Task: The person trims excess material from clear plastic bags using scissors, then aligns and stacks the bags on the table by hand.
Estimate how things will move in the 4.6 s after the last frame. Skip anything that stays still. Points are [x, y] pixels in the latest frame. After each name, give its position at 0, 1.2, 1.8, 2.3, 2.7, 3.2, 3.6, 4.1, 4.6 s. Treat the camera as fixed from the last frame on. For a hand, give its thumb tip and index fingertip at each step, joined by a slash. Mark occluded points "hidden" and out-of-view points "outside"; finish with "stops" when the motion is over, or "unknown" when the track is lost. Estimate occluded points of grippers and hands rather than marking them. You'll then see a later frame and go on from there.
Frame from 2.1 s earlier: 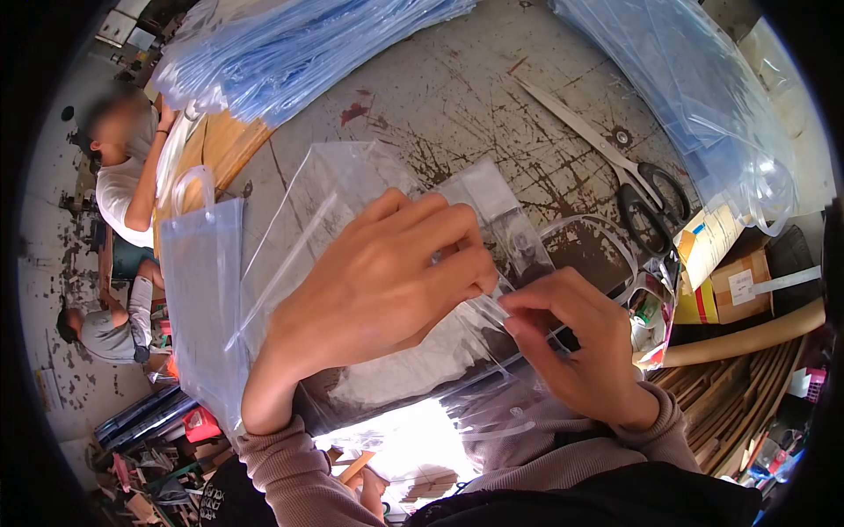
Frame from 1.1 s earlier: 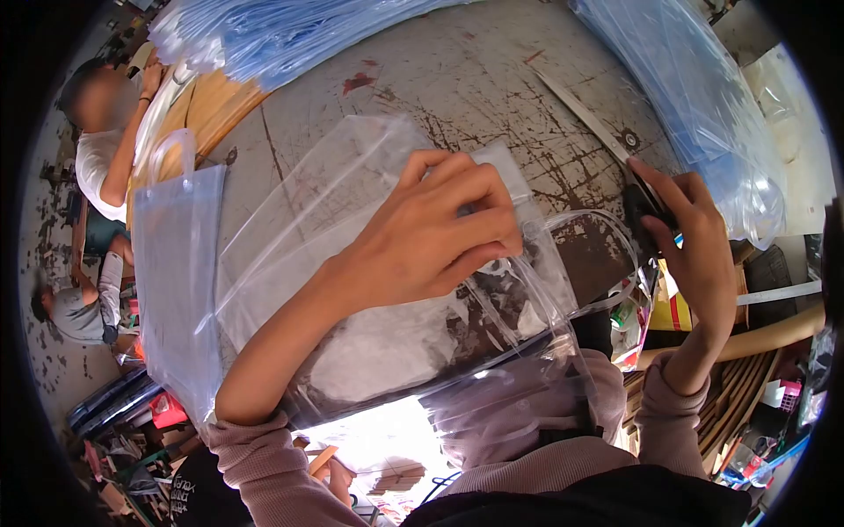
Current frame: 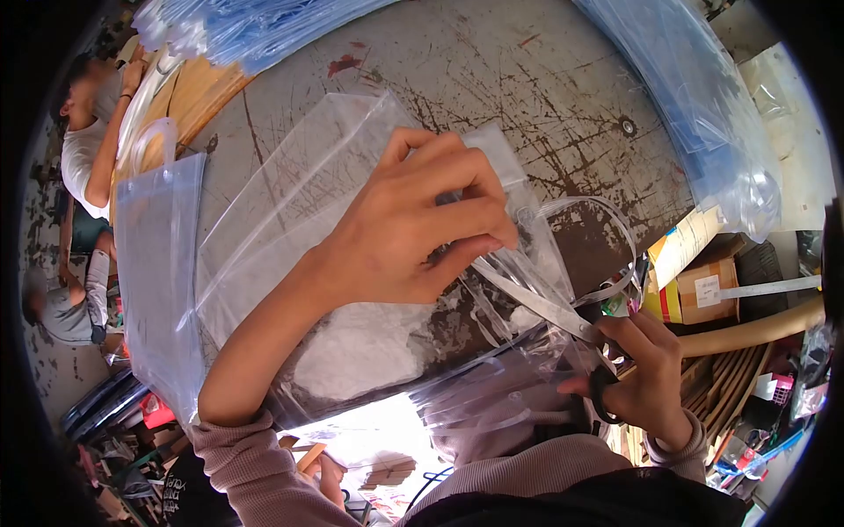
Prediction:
large black-handled scissors: [580, 329] [550, 307] [556, 303] [555, 295] [553, 297] [560, 289] [547, 284] [556, 281] [552, 276]
left hand: [478, 248]/[501, 243] [457, 258]/[504, 243] [457, 255]/[505, 237] [461, 256]/[506, 227] [466, 260]/[507, 223] [412, 156]/[412, 143] [421, 160]/[412, 147] [421, 167]/[408, 149] [425, 161]/[409, 148]
right hand: [565, 391]/[602, 332] [546, 354]/[577, 303] [545, 358]/[589, 302] [552, 344]/[588, 294] [550, 347]/[584, 296] [549, 350]/[591, 299] [537, 349]/[583, 292] [536, 353]/[588, 292] [528, 350]/[587, 282]

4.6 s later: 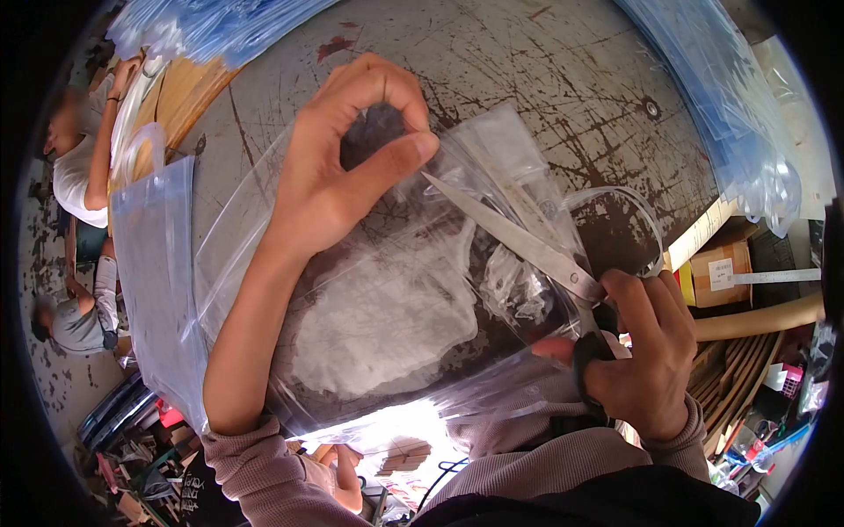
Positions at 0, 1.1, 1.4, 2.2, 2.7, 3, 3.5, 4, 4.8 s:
large black-handled scissors: [575, 278] [579, 283] [580, 284] [573, 287] [662, 161] [635, 134] [639, 157] stops
clear plastic bag: [376, 283] [377, 278] [376, 288] [383, 287] [383, 293] [380, 292] [390, 311] [389, 321] [418, 341]
left hand: [429, 152]/[410, 137] [423, 140]/[418, 131] [421, 164]/[405, 145] [434, 173]/[406, 154] [433, 176]/[408, 156] [438, 172]/[413, 152] [513, 272]/[503, 253] [512, 303]/[512, 261] [481, 168]/[446, 137]
right hand: [546, 353]/[611, 283] [557, 356]/[613, 292] [556, 354]/[612, 293] [544, 368]/[602, 295] [647, 250]/[688, 172] [655, 225]/[677, 154] [562, 355]/[557, 317] [571, 363]/[577, 356] [561, 400]/[574, 311]

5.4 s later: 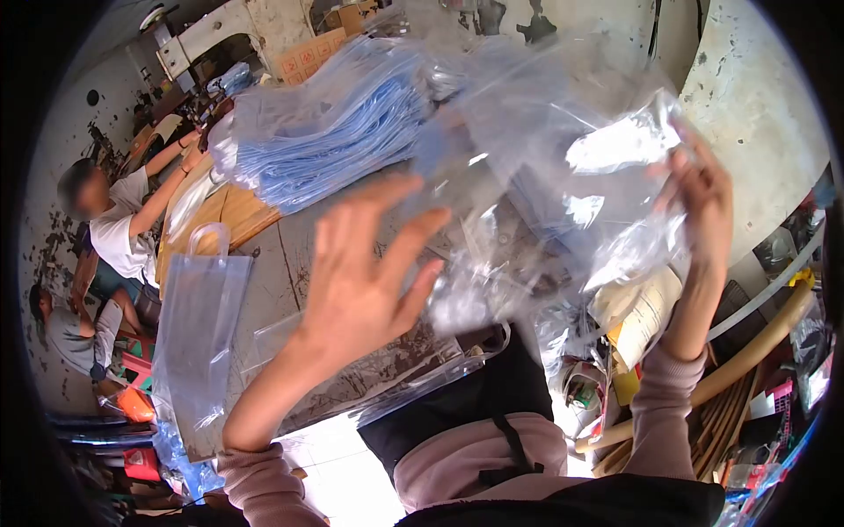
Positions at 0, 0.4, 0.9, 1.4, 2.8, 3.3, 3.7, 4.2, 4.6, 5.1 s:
clear plastic bag: [547, 191] [575, 166] [569, 154] [567, 155] [558, 156] [557, 149] hidden hidden hidden hidden
bunch of clear bluish plastic bags: [561, 171] [561, 171] [561, 171] [561, 171] [556, 160] [554, 156] [557, 140] [571, 123] [565, 152] [560, 144]
left hand: [427, 264]/[436, 211] [527, 236]/[522, 206] [532, 306]/[535, 298] [536, 218]/[524, 201] [542, 208]/[550, 189] [555, 174]/[550, 168] [517, 208]/[528, 182] [588, 184]/[580, 170] [585, 216]/[584, 200] [573, 197]/[585, 184]
right hand: [670, 156]/[660, 131] [639, 191]/[640, 154] [592, 227]/[592, 182] [590, 195]/[572, 173] [590, 210]/[587, 186] [585, 205]/[589, 176] [616, 165]/[610, 151] [617, 139]/[616, 125] [615, 208]/[616, 193] [626, 193]/[629, 184]

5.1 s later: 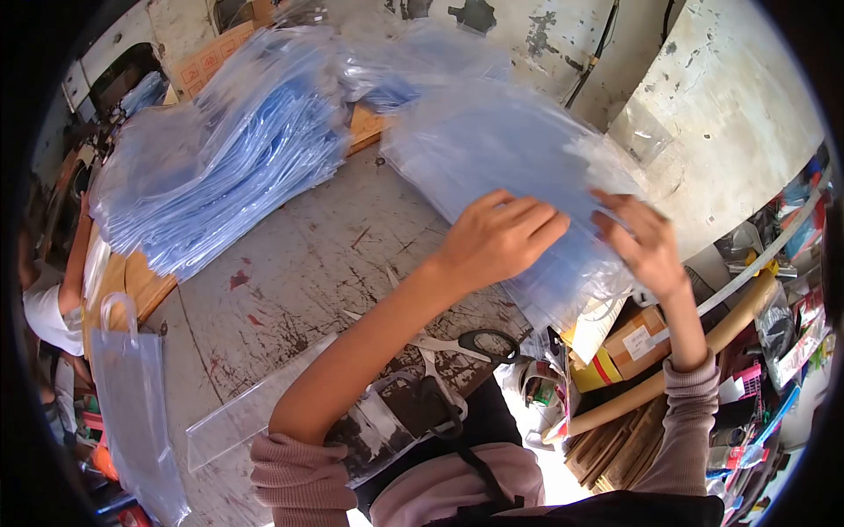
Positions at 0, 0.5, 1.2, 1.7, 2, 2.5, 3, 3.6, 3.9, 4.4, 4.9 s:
bunch of clear bluish plastic bags: [514, 158] [545, 145] [542, 147] [530, 168] [541, 154] [533, 170] [527, 170] [553, 128] [641, 62] [462, 240] [447, 281]
left hand: [537, 237]/[554, 221] [555, 241]/[575, 222] [567, 275]/[570, 236] [546, 255]/[540, 251] [570, 274]/[556, 248] [561, 241]/[558, 228] [523, 267]/[511, 254] [519, 138]/[513, 125] [422, 115]/[405, 96] [294, 264]/[288, 251] [297, 301]/[306, 307]
right hand: [604, 229]/[612, 220] [630, 177]/[637, 160] [609, 198]/[625, 179] [569, 275]/[589, 240] [611, 201]/[625, 186] [581, 232]/[595, 208] [576, 245]/[578, 231] [619, 161]/[626, 131] [748, 43]/[746, 26] [605, 98]/[598, 107] [555, 269]/[587, 259]

